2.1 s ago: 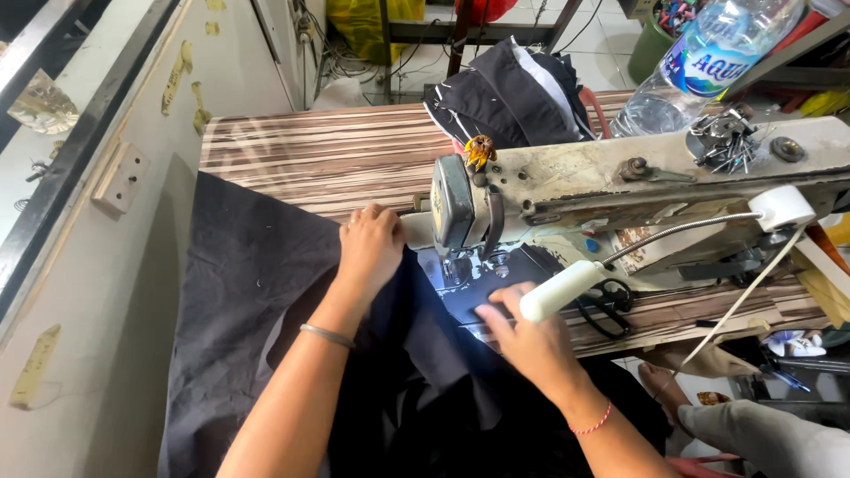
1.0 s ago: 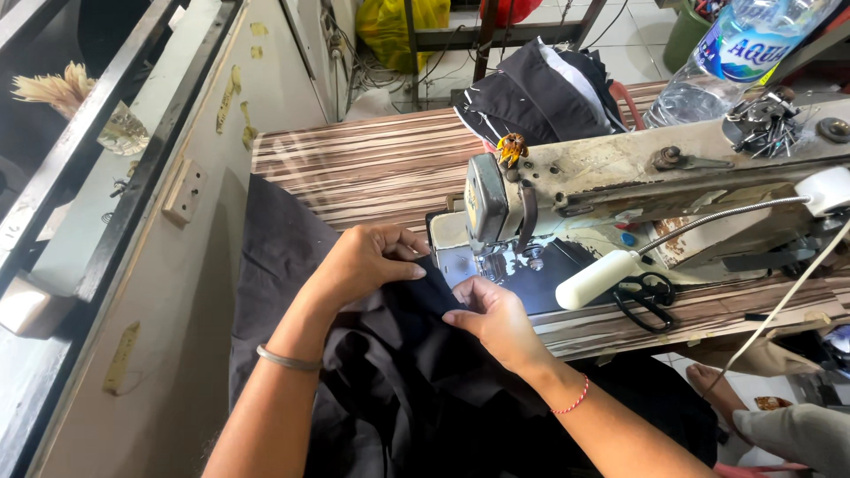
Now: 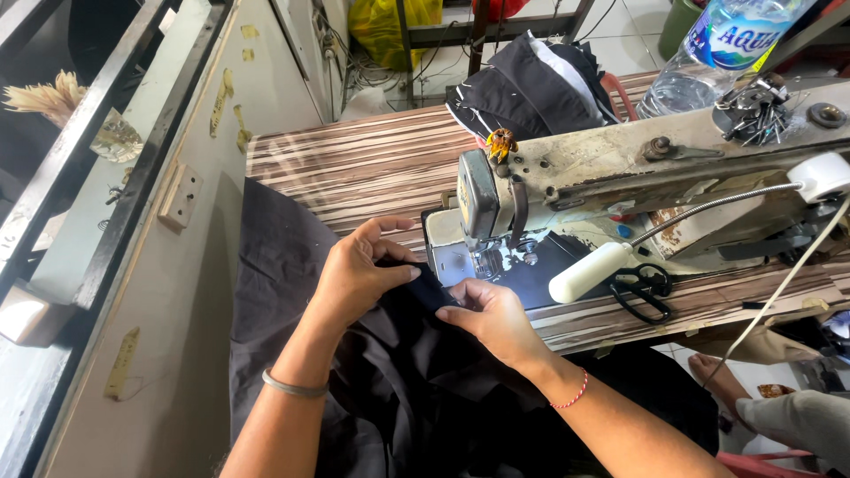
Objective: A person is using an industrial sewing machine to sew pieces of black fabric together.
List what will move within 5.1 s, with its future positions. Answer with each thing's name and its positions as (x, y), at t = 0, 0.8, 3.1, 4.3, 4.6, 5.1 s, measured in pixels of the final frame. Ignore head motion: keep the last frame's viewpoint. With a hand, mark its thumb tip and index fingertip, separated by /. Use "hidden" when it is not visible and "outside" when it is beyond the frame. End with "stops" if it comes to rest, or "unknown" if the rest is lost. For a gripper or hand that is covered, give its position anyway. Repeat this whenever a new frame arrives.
large black fabric piece: (372, 356) (372, 343) (368, 331) (367, 325) (365, 329) (363, 331)
left hand: (415, 276)/(414, 225) (474, 278)/(470, 261) (467, 284)/(470, 283) stops
right hand: (439, 315)/(447, 313) (505, 328)/(508, 309) outside outside/(840, 216) (496, 275)/(505, 268) (496, 269)/(505, 276)

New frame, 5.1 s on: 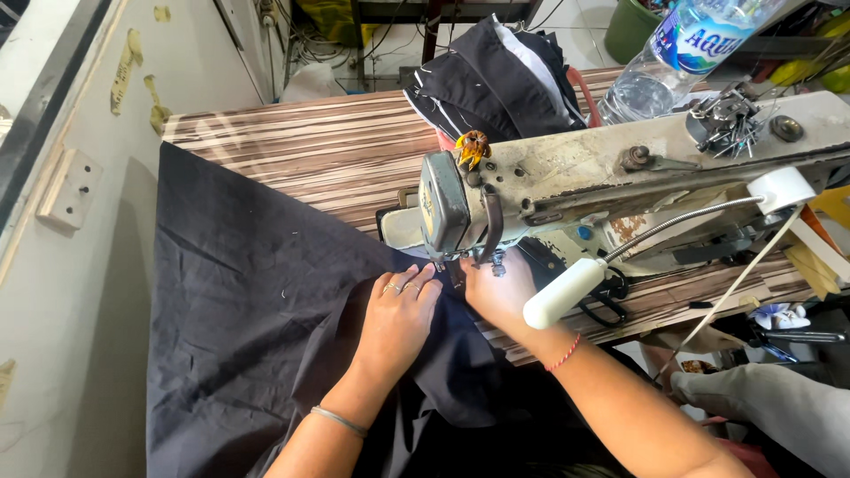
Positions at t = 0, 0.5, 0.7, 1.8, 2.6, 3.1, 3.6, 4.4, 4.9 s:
large black fabric piece: (319, 339) (318, 338) (318, 338) (348, 253) (342, 248) (324, 332) (327, 339) (324, 339) (321, 330)
left hand: (435, 288)/(437, 286) (424, 290)/(423, 297) (429, 298)/(430, 295) (421, 309)/(429, 286) (436, 303)/(440, 284) (440, 311)/(445, 284) (333, 361)/(302, 356) (455, 344)/(453, 304) (453, 337)/(452, 300)
right hand: (462, 266)/(472, 273) (460, 308)/(483, 319) (457, 340)/(477, 347) (695, 277)/(704, 248) (699, 280)/(704, 250) (602, 306)/(602, 292) (465, 331)/(472, 317) (478, 341)/(481, 315) (481, 336)/(484, 310)

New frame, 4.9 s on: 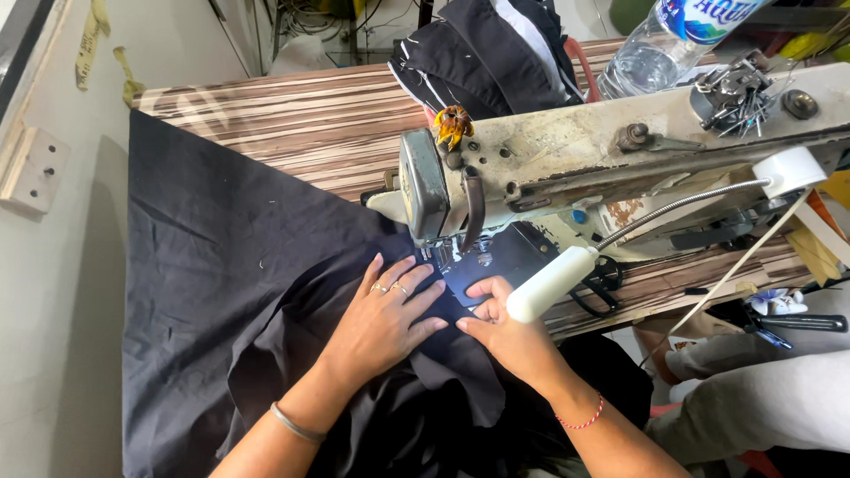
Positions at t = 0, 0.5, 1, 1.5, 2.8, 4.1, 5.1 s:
large black fabric piece: (303, 319) (299, 304) (303, 307) (299, 291) (311, 304) (306, 294) (312, 302)
left hand: (439, 325)/(439, 287) (430, 314)/(431, 279) (465, 355)/(447, 296) (429, 324)/(433, 271) (425, 340)/(416, 350) (454, 374)/(445, 318) (346, 361)/(365, 332)
right hand: (468, 324)/(473, 297) (459, 322)/(472, 289) (466, 318)/(467, 292) (462, 320)/(469, 296) (463, 402)/(490, 408) (462, 387)/(508, 398) (453, 391)/(495, 402)

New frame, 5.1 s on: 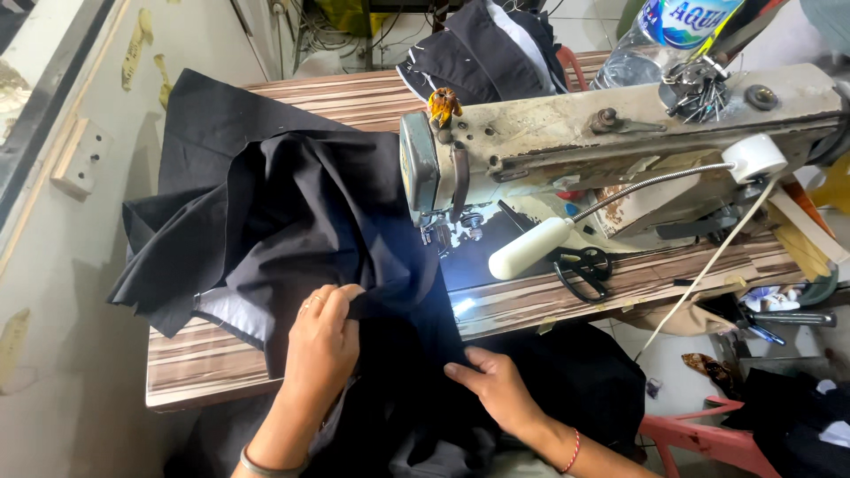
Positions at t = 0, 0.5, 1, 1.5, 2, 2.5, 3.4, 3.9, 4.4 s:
large black fabric piece: (319, 272) (312, 272) (306, 262) (308, 262) (308, 263) (307, 253) (310, 257) (305, 252) (308, 250)
left hand: (347, 325)/(365, 299) (405, 332)/(412, 343) (422, 322)/(416, 312) (433, 307)/(416, 311) (441, 322)/(435, 316) (428, 312)/(433, 275) (433, 301)/(420, 312) (432, 311)/(426, 299) (406, 281)/(415, 262)
right hand: (447, 366)/(486, 375) (447, 367)/(476, 379) (448, 367)/(468, 379) (448, 365)/(469, 380) (443, 371)/(488, 378) (446, 366)/(481, 376) (439, 362)/(473, 378) (430, 367)/(451, 382) (430, 357)/(458, 375)

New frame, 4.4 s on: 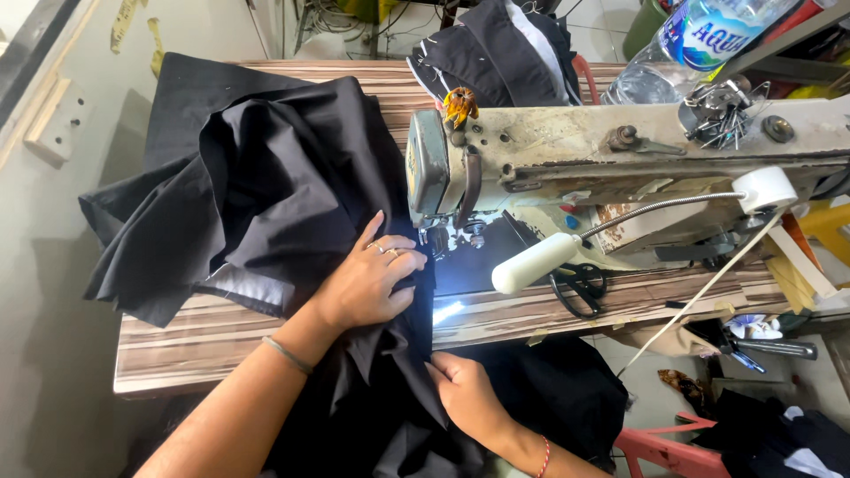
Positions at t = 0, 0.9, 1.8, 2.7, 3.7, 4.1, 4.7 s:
large black fabric piece: (305, 246) (323, 261) (302, 257) (300, 273) (298, 266) stops
left hand: (405, 286)/(416, 267) (306, 250)/(283, 228) (309, 250)/(305, 246) (424, 345)/(401, 335) (391, 306)/(410, 314) (402, 289)/(414, 301) (419, 300)/(421, 282)
right hand: (422, 365)/(449, 386) (428, 384)/(445, 395) (424, 385)/(431, 398) (437, 356)/(430, 344) (432, 358)/(424, 345) (434, 352)/(421, 329) (433, 349)/(420, 322)

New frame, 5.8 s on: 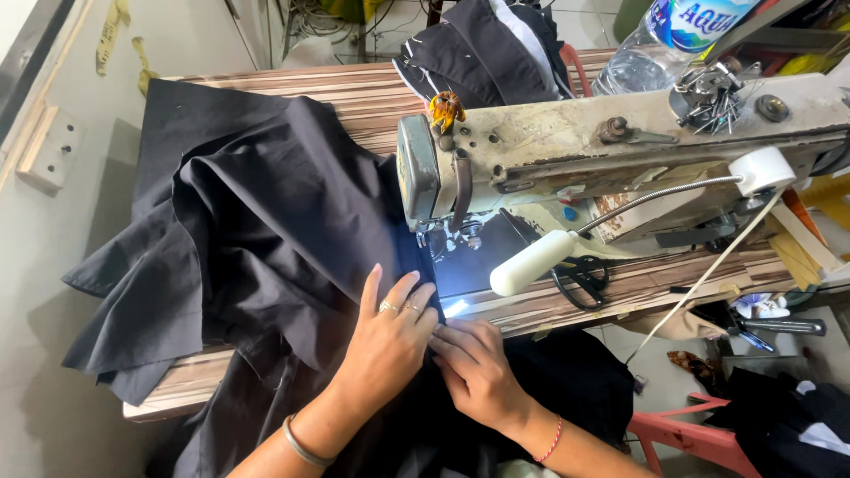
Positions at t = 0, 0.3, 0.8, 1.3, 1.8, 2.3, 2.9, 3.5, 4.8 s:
large black fabric piece: (295, 276) (293, 274) (287, 265) (286, 283) (277, 289) (279, 284) (273, 294) (275, 287) (271, 267)
left hand: (417, 317)/(421, 327) (420, 318)/(417, 324) (409, 289)/(396, 273) (351, 334)/(294, 280) (313, 269)/(275, 232) (341, 292)/(309, 283) (378, 343)/(388, 309) (407, 316)/(398, 323) (409, 302)/(421, 281)
right hand: (439, 353)/(428, 341) (436, 354)/(424, 342) (433, 337)/(429, 311) (430, 315)/(440, 325) (435, 368)/(419, 348) (455, 337)/(438, 343) (458, 339)/(433, 337) (463, 341)/(441, 347) (455, 330)/(428, 319)

